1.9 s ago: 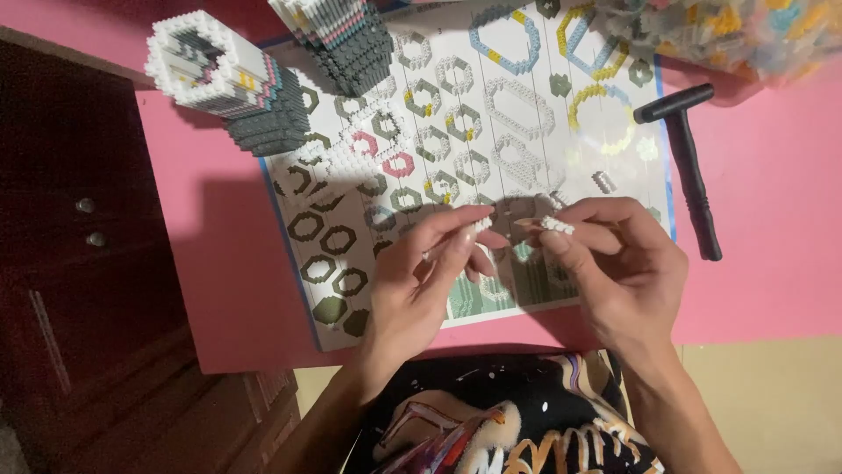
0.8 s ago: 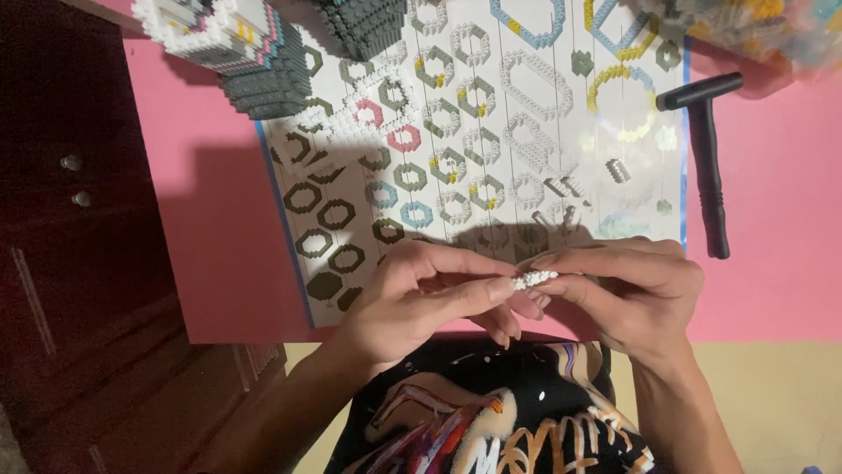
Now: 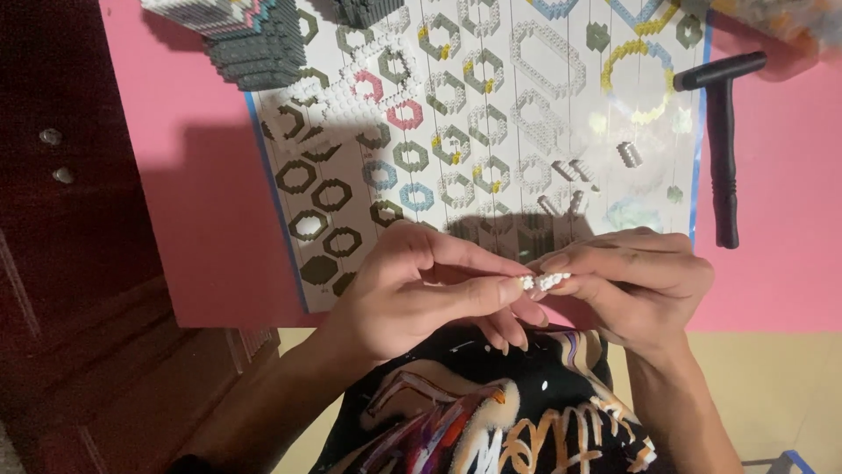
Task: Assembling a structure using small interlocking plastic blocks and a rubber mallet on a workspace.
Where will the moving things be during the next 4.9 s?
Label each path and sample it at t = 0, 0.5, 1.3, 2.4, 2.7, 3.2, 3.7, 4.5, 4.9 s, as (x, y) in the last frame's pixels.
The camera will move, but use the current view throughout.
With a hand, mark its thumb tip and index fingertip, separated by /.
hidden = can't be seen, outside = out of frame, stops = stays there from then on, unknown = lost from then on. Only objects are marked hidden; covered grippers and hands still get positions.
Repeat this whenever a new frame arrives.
long white block strip: (525, 282) (520, 285) hidden (505, 332) (516, 345) (516, 348) (516, 340) (525, 315) (502, 229)
short white block piece: (553, 280) (544, 284) hidden (539, 334) (546, 344) (545, 351) (543, 342) hidden hidden
left hand: (509, 295)/(532, 281) (505, 302)/(527, 282) (511, 298)/(524, 280) (505, 356)/(531, 336) (513, 360)/(539, 353) (514, 363)/(542, 351) (509, 360)/(538, 342) (512, 328)/(530, 314) (473, 245)/(465, 222)
right hand: (554, 282)/(555, 265) (546, 284)/(543, 272) (529, 307)/(544, 279) (549, 340)/(558, 314) (561, 348)/(557, 323) (549, 355)/(555, 328) (548, 341)/(552, 322) (545, 334)/(537, 298) (530, 237)/(541, 222)

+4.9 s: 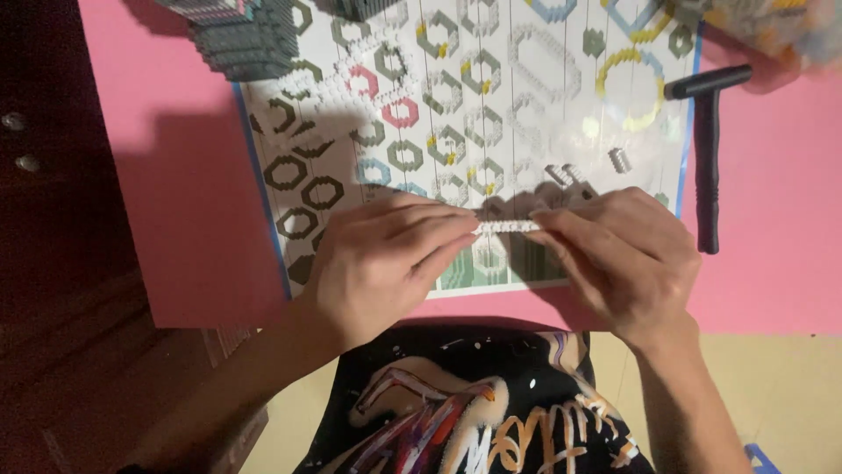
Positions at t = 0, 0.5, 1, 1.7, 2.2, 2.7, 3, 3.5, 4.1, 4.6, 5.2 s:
black rubber mallet: (708, 147) (704, 145) (717, 164) (538, 237) (550, 250) (491, 240) (521, 226) (731, 165) (743, 130) outside outside
long white block strip: (503, 226) (485, 191) (471, 190) (457, 188) (466, 190) (471, 191) (458, 182) (472, 190) (500, 190) (506, 179) (506, 187)
left hand: (472, 242)/(467, 219) (467, 198)/(455, 165) (467, 274)/(431, 173) (465, 272)/(430, 172) (463, 270)/(432, 172) (464, 272)/(429, 171) (463, 269)/(429, 171) (467, 259)/(421, 171) (489, 202)/(504, 149) (507, 189)/(500, 188) (494, 213)/(516, 193)
right hand: (530, 234)/(541, 220) (717, 225)/(722, 191) (759, 300)/(715, 291) (602, 315)/(587, 324) (562, 330)/(591, 340) (571, 316)/(562, 311) (589, 311)/(583, 314) (733, 266)/(687, 285) (768, 226)/(742, 236) (605, 198)/(622, 194) (622, 165)/(646, 160)

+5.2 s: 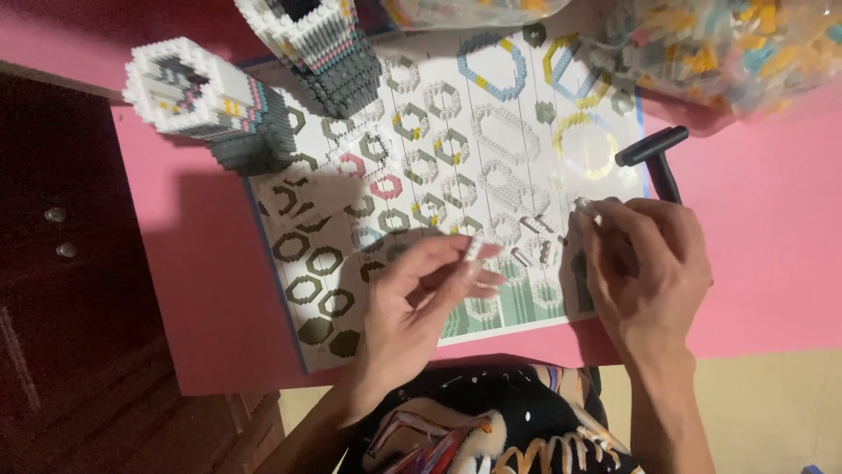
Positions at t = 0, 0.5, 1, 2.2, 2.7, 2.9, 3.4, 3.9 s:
long white block strip: (474, 252) (439, 239) hidden hidden hidden hidden hidden (412, 279)
left hand: (466, 275)/(482, 256) (449, 256)/(469, 231) (465, 249)/(496, 251) (408, 238)/(440, 250) (408, 241)/(441, 245) (407, 238)/(439, 244) (411, 259)/(442, 237) (409, 291)/(437, 272)
right hand: (581, 217)/(601, 211) (629, 200)/(641, 184) outside outside outside outside unknown

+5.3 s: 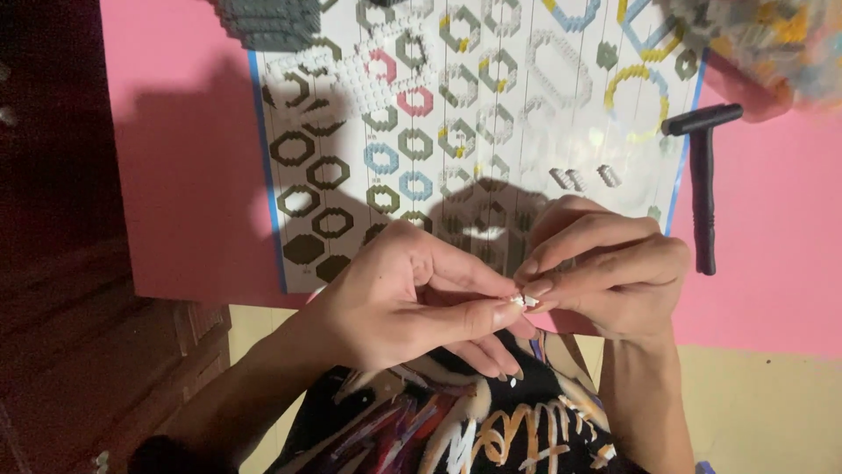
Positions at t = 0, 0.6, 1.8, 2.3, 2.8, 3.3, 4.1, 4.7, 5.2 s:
black rubber mallet: (701, 178) (701, 178) (701, 178) (701, 178) (710, 218) (592, 309) (531, 257) (719, 191) (722, 184)
long white block strip: (517, 302) (514, 308) hidden (486, 213) (480, 209) (482, 206) (476, 205) (477, 198) (529, 238)
left hand: (518, 322)/(541, 316) (512, 330)/(537, 323) (496, 314)/(519, 295) (458, 210)/(464, 206) (470, 210)/(454, 191) (466, 200)/(458, 188) (467, 202)/(457, 189) (442, 200)/(442, 184) (510, 243)/(502, 216)
right hand: (543, 294)/(535, 295) (539, 295)/(528, 300) (521, 312)/(504, 287) (593, 251)/(605, 228) (705, 287)/(722, 319) (603, 371)/(567, 397) (568, 333)/(558, 364) (733, 268)/(700, 275) (529, 262)/(561, 223)

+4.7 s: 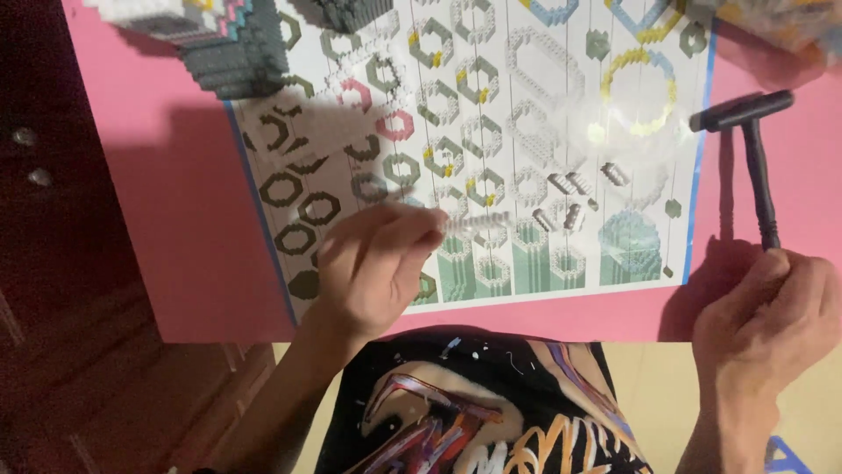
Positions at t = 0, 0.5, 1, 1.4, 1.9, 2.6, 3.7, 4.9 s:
long white block strip: (474, 221) (536, 255) (529, 243) (519, 247) (520, 242) (526, 237) (519, 235) (514, 216)
left hand: (438, 226)/(435, 212) (514, 265)/(503, 238) (498, 248)/(480, 226) (492, 250)/(480, 227) (485, 241)/(472, 222) (487, 245)/(480, 225) (492, 227)/(498, 217) (499, 204)/(504, 189)
right hand: (783, 253)/(744, 261) (540, 278)/(571, 233) (587, 248)/(602, 238) (579, 260)/(583, 248) (550, 263)/(577, 240) (555, 251)/(576, 230) (549, 255)/(581, 243) (543, 268)/(561, 282)

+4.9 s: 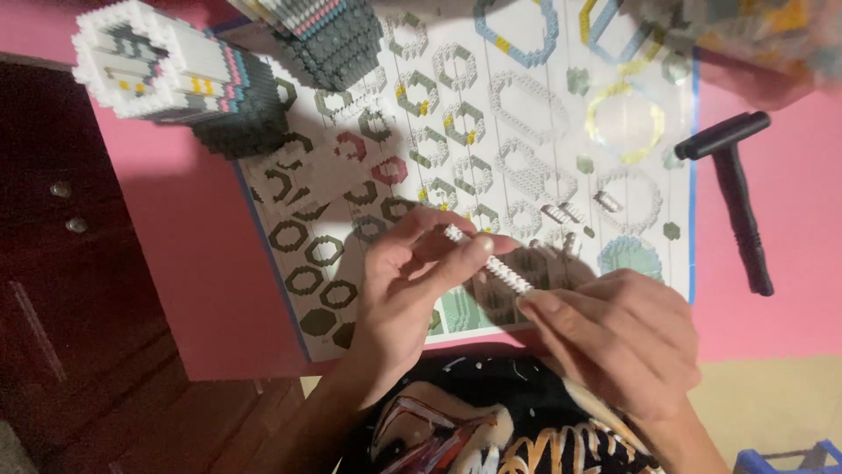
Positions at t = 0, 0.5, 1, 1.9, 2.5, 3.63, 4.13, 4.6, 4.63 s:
long white block strip: (492, 262) (494, 279) (488, 296) (527, 268) (526, 268) (530, 277) (493, 285) (484, 282) (486, 283)
left hand: (474, 254)/(478, 240) (467, 254)/(494, 261) (480, 259)/(488, 254) (521, 230)/(524, 230) (521, 231)/(519, 230) (520, 233)/(525, 236) (486, 243)/(496, 240) (479, 249)/(483, 241) (481, 248)/(485, 242)
right hand: (526, 308)/(543, 323) outside outside outside outside outside unknown

